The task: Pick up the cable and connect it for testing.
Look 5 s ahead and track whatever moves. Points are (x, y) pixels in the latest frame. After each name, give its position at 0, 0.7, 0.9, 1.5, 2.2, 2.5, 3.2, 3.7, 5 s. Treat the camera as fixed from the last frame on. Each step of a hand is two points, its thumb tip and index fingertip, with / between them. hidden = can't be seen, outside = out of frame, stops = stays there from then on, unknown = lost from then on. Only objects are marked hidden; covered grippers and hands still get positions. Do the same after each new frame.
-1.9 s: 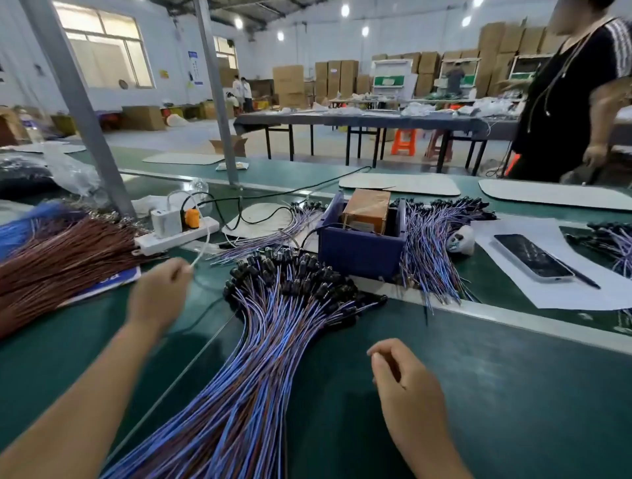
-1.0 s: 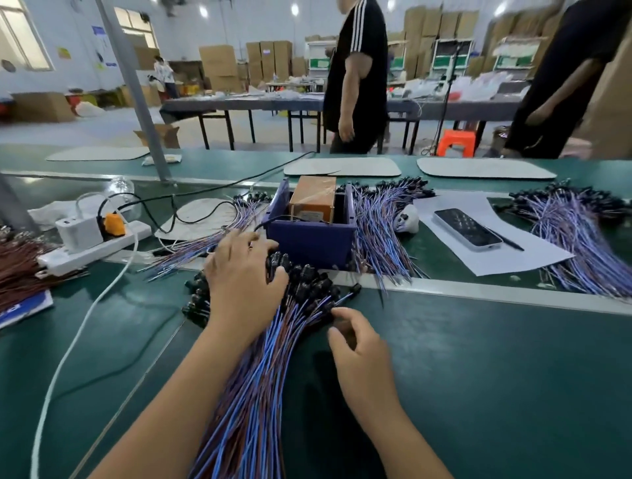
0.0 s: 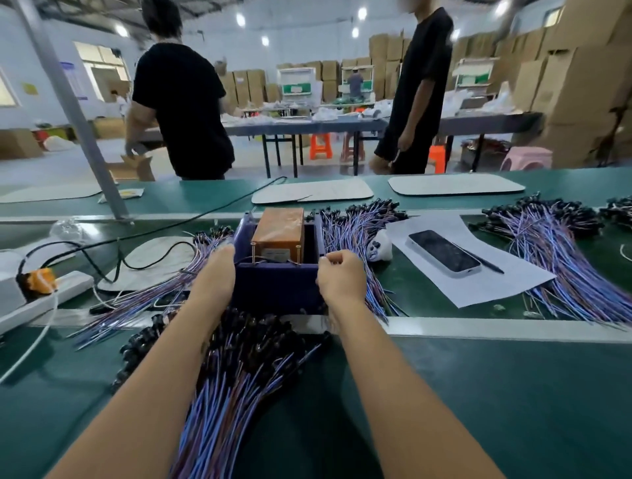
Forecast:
purple bin with orange test transformer: (278, 261) (302, 265) stops
blue and brown cable with bulb socket: hidden hidden hidden (255, 399) (318, 425) (383, 333) (363, 397) (354, 410) (348, 412)
left hand: (230, 243)/(248, 260) (255, 248)/(268, 261) (253, 254)/(267, 255) (288, 363)/(309, 343) (497, 433)/(550, 424) (384, 390)/(410, 393) (349, 349)/(372, 346) (352, 352)/(374, 349) (278, 343)/(291, 333)
right hand: (325, 258)/(322, 260) (354, 259)/(358, 263) (345, 281)/(348, 282) (360, 382)/(357, 375) unknown

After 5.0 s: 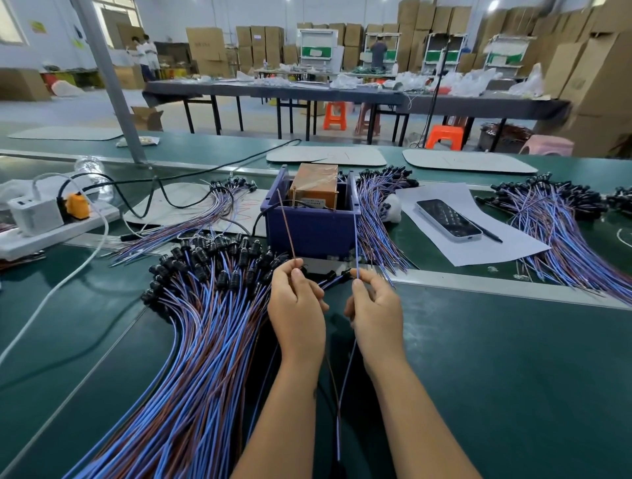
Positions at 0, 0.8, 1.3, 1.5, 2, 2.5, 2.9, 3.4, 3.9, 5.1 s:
blue and brown cable with bulb socket: (348, 331) (351, 330) (350, 330) (350, 331) (349, 335) (350, 337) (349, 337) (350, 338) (349, 337) (396, 331)
left hand: (292, 269)/(305, 261) (297, 271)/(308, 266) (298, 271)/(311, 266) (299, 272)/(310, 265) (300, 271)/(311, 266) (301, 271)/(310, 266) (304, 272)/(314, 266) (298, 272)/(308, 268) (297, 272)/(305, 267) (370, 260)/(400, 256)
right hand: (357, 279)/(349, 269) (356, 279)/(348, 267) (352, 281)/(342, 268) (350, 281)/(341, 268) (349, 281)/(339, 267) (349, 279)/(340, 266) (349, 279)/(340, 264) (348, 279)/(341, 265) (349, 279)/(342, 264) (407, 335)/(388, 284)

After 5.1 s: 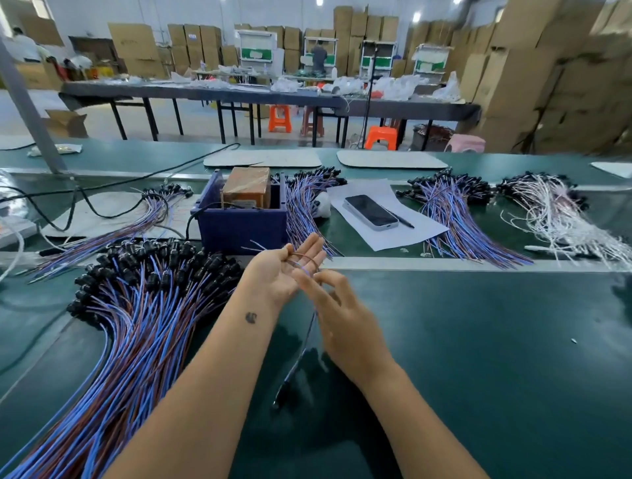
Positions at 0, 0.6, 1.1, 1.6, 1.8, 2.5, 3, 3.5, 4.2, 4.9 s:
purple bin with orange test transformer: (243, 212) (243, 212) (243, 212) (243, 212) (243, 212) (243, 209) (251, 210) (283, 208) (279, 211) (276, 212)
blue and brown cable with bulb socket: (314, 306) (376, 260) (608, 362) (585, 333) (606, 355) hidden hidden hidden hidden hidden
left hand: (292, 250)/(315, 244) (311, 265)/(316, 263) (515, 411)/(569, 427) (431, 351)/(454, 354) (350, 285)/(367, 273) (212, 206)/(196, 203) (226, 210)/(193, 203) (260, 217)/(227, 205) (255, 224)/(227, 205) (219, 255)/(217, 259)
right hand: (325, 309)/(297, 265) (413, 264)/(411, 260) (568, 271)/(547, 277) (605, 345)/(595, 319) (540, 302)/(562, 279) (279, 203)/(287, 211) (287, 208)/(299, 211) (322, 211)/(332, 211) (314, 209)/(324, 205) (262, 293)/(256, 291)

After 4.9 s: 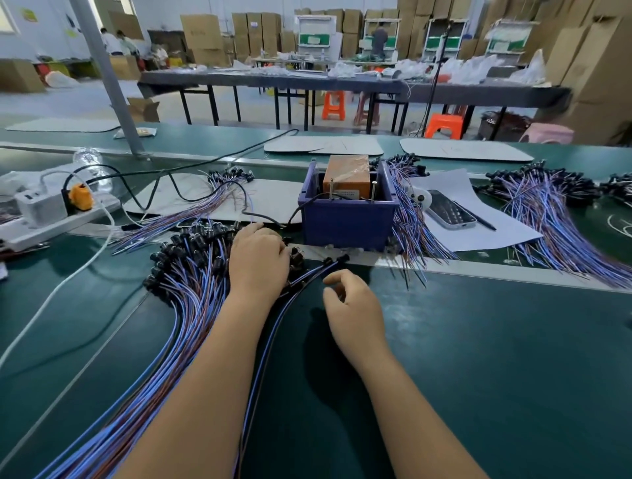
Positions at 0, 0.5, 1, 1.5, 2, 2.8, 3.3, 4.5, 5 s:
blue and brown cable with bulb socket: (247, 286) (278, 322) (449, 279) (342, 322) (356, 320) (331, 326) (327, 315) stops
left hand: (284, 243)/(281, 247) (433, 244)/(434, 246) (382, 246)/(418, 286) (357, 255)/(368, 257) (345, 257)/(359, 258) (320, 253)/(332, 260) (318, 257)/(327, 244) (324, 264)/(334, 259) (321, 261)/(331, 256)

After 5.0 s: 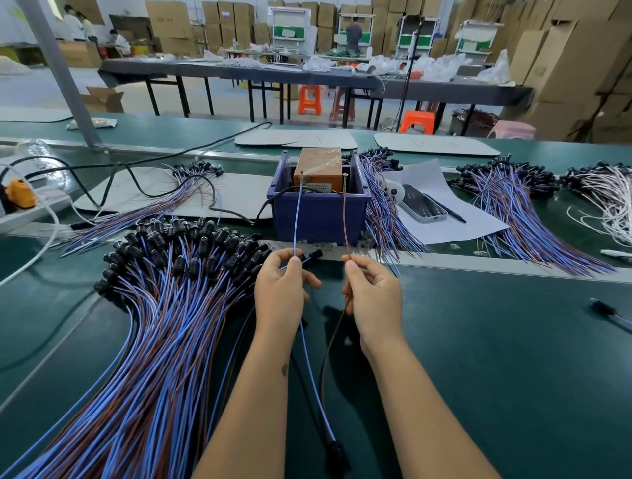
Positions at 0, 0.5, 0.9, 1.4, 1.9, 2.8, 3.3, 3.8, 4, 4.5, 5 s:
blue and brown cable with bulb socket: (301, 318) (297, 324) (297, 328) (301, 326) (300, 326) (299, 327) (302, 341) (313, 348) (329, 362) (347, 328) (456, 297)
left hand: (292, 258)/(302, 252) (289, 257)/(294, 254) (289, 261)/(297, 257) (291, 259)/(298, 255) (288, 259)/(295, 254) (286, 260)/(291, 253) (286, 259)/(291, 253) (310, 261)/(317, 259) (322, 260)/(332, 268) (281, 247)/(291, 259) (391, 291)/(397, 295)
right hand: (348, 262)/(340, 259) (354, 261)/(344, 259) (352, 263)/(343, 260) (352, 262)/(344, 259) (348, 262)/(339, 258) (347, 261)/(338, 256) (347, 261)/(338, 257) (335, 274)/(329, 254) (321, 281)/(328, 276) (293, 301)/(303, 248) (476, 258)/(458, 258)

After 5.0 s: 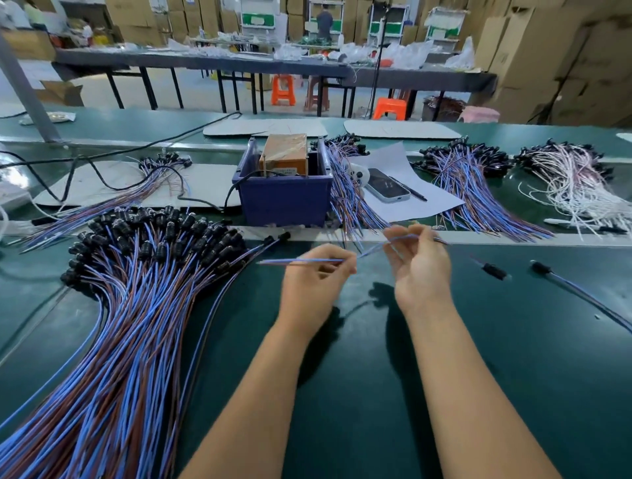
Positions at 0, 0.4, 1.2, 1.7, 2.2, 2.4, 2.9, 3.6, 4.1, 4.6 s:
blue and brown cable with bulb socket: (380, 246) (608, 343) (529, 269) stops
blue and brown cable with bulb socket: hidden hidden (216, 292) (215, 290) (213, 283) (249, 223) (274, 230) (340, 279) (308, 288) (280, 297)
left hand: (350, 262)/(355, 264) (436, 334)/(459, 343) (262, 257)/(265, 243) (255, 248)/(255, 246) (275, 246)/(281, 247) (298, 242)/(306, 252) (287, 226)/(311, 227) (349, 260)/(349, 283) (307, 237)/(312, 231) (263, 237)/(274, 233)
right hand: (426, 228)/(410, 228) (545, 279)/(538, 289) (298, 263)/(292, 230) (261, 274)/(259, 228) (294, 251)/(291, 252) (340, 232)/(331, 239) (311, 275)/(311, 306) (332, 241)/(325, 223) (307, 241)/(305, 236) (320, 240)/(318, 240)

